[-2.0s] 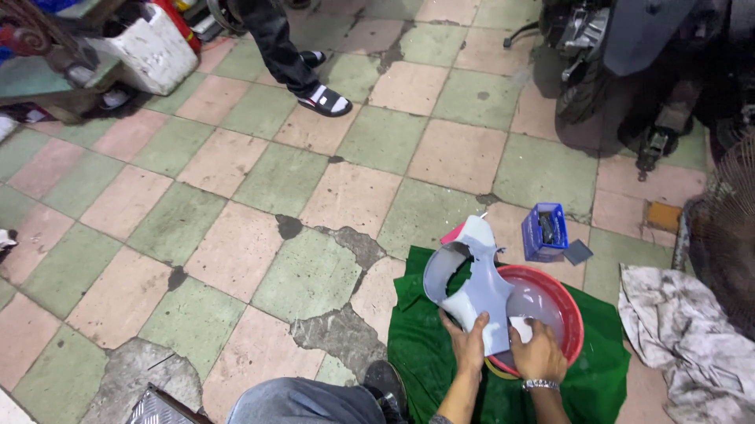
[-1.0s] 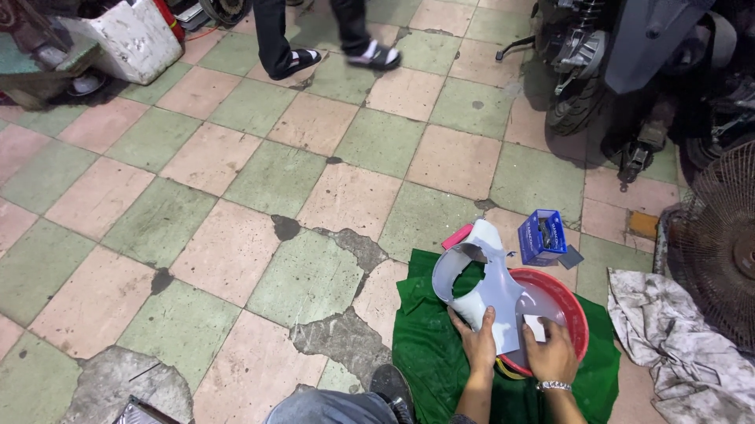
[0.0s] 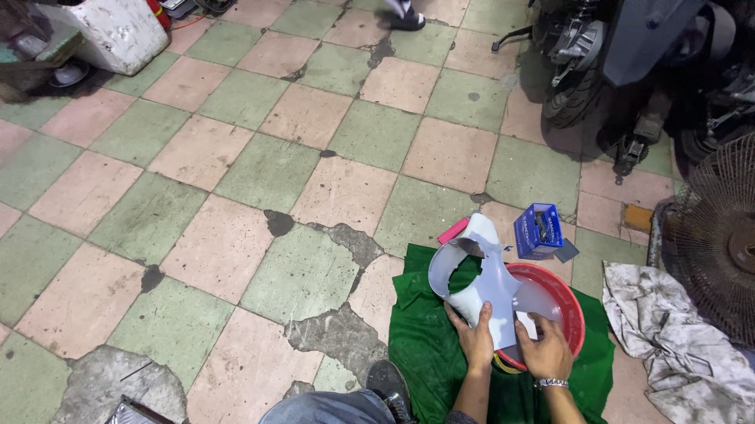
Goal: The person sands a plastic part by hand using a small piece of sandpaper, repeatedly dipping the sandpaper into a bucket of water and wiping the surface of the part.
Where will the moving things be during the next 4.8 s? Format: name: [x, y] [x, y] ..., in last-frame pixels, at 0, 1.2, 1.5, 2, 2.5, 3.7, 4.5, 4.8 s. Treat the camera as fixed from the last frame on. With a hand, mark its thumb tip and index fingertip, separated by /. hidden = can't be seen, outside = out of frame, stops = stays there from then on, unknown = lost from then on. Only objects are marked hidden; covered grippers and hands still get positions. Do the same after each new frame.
small white sandpaper piece: [527, 324] [521, 326] [516, 328] [514, 329] [511, 336] stops
right hand: [517, 321]/[529, 314] [517, 329]/[526, 319] [511, 332]/[521, 318] [509, 332]/[518, 319] [502, 339]/[512, 326] [501, 341]/[509, 325] [504, 338]/[514, 326] [504, 337]/[515, 327]

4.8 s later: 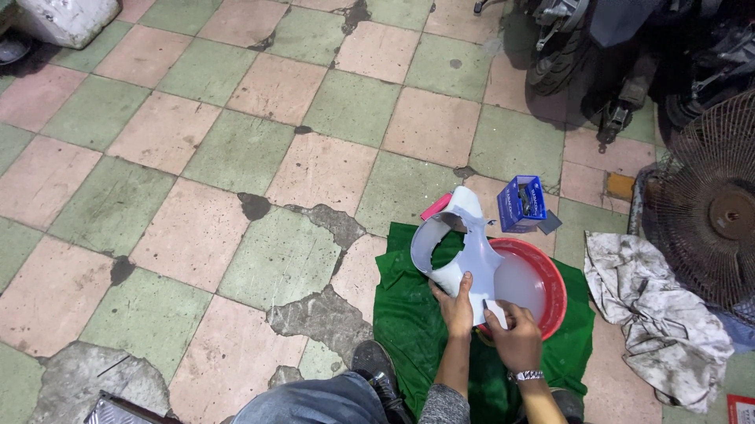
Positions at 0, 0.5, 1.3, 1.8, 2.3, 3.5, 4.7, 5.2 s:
small white sandpaper piece: [495, 312] [493, 315] [495, 312] [494, 315] [498, 311] [523, 305] [492, 311] [486, 317]
right hand: [487, 314]/[498, 303] [485, 318]/[494, 304] [488, 311]/[498, 303] [486, 315]/[497, 305] [491, 309]/[501, 300] [514, 310]/[527, 300] [482, 312]/[494, 302] [476, 319]/[488, 306]

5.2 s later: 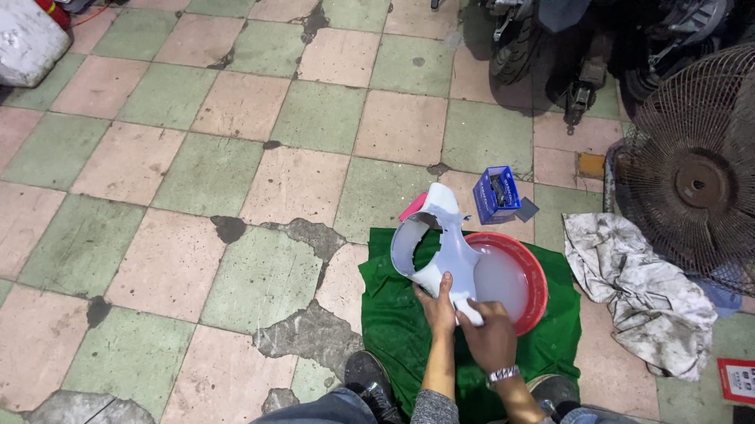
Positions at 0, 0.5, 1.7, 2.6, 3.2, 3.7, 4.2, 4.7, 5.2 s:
small white sandpaper piece: [468, 311] [471, 298] [468, 307] [468, 306] [468, 307] [472, 298] [468, 305] [474, 296] [468, 309]
right hand: [458, 314]/[469, 300] [464, 299]/[472, 287] [461, 311]/[469, 295] [460, 309]/[467, 296] [460, 310]/[467, 296] [464, 298]/[475, 291] [457, 308]/[472, 304] [466, 295]/[479, 293] [458, 312]/[470, 301]

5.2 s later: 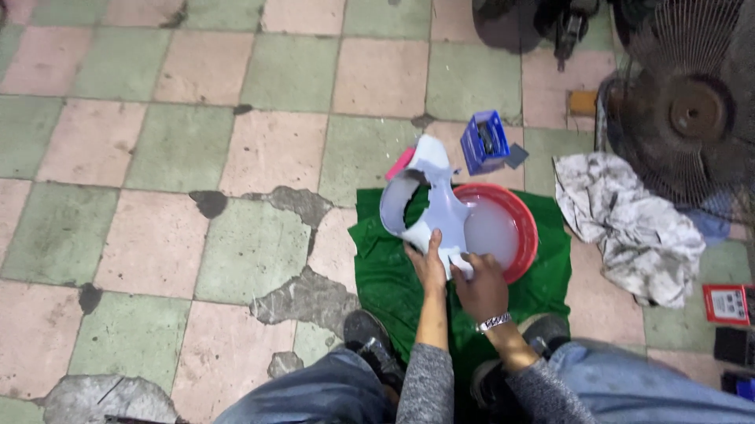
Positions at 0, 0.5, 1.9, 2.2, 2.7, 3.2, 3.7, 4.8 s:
left hand: [437, 228]/[404, 238] [445, 228]/[409, 238] [446, 227]/[412, 239] stops

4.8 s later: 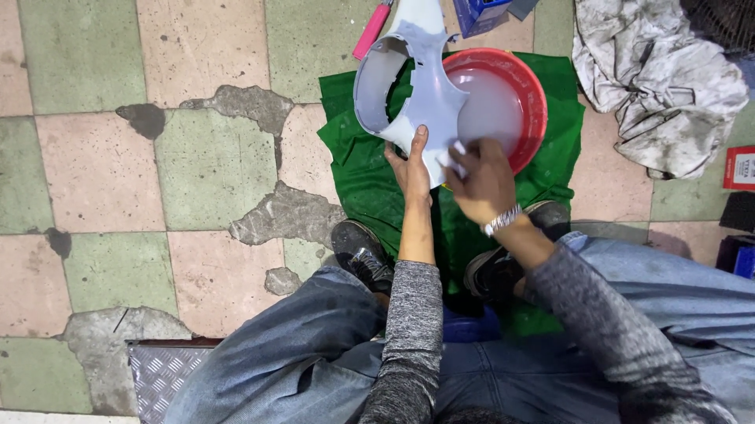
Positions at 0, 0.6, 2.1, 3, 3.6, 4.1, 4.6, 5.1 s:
grey primed plastic headlight cover: [420, 87] [419, 86] [412, 89] [410, 88] [403, 90] stops
small white sandpaper piece: [451, 158] [456, 141] [467, 138] [452, 149] [451, 151] [450, 155] [446, 169] [457, 143]
right hand: [450, 168]/[451, 151] [453, 150]/[456, 131] [463, 144]/[467, 128] [443, 156]/[454, 143] [444, 158]/[451, 142] [444, 162]/[452, 145] [439, 182]/[445, 163] [451, 152]/[455, 139]

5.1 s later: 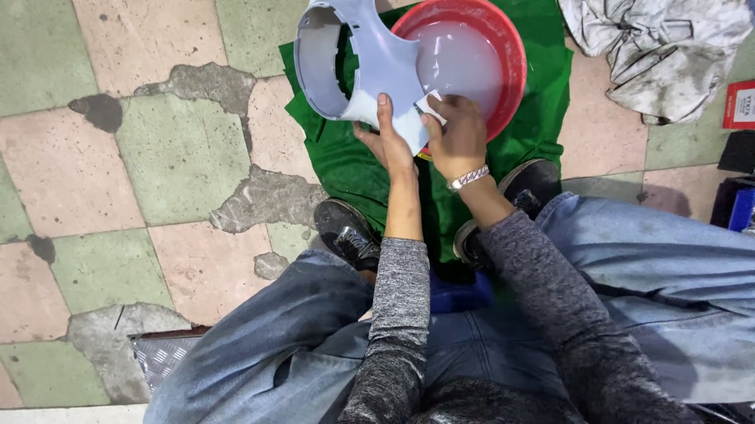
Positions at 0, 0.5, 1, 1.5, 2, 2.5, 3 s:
small white sandpaper piece: [431, 106] [424, 139] [429, 118] [427, 107] [435, 131] [435, 111] [431, 127]
right hand: [425, 116]/[428, 101] [414, 147]/[421, 130] [422, 124]/[431, 111] [420, 115]/[426, 104] [429, 142]/[434, 125] [429, 118]/[432, 104] [426, 136]/[429, 118]

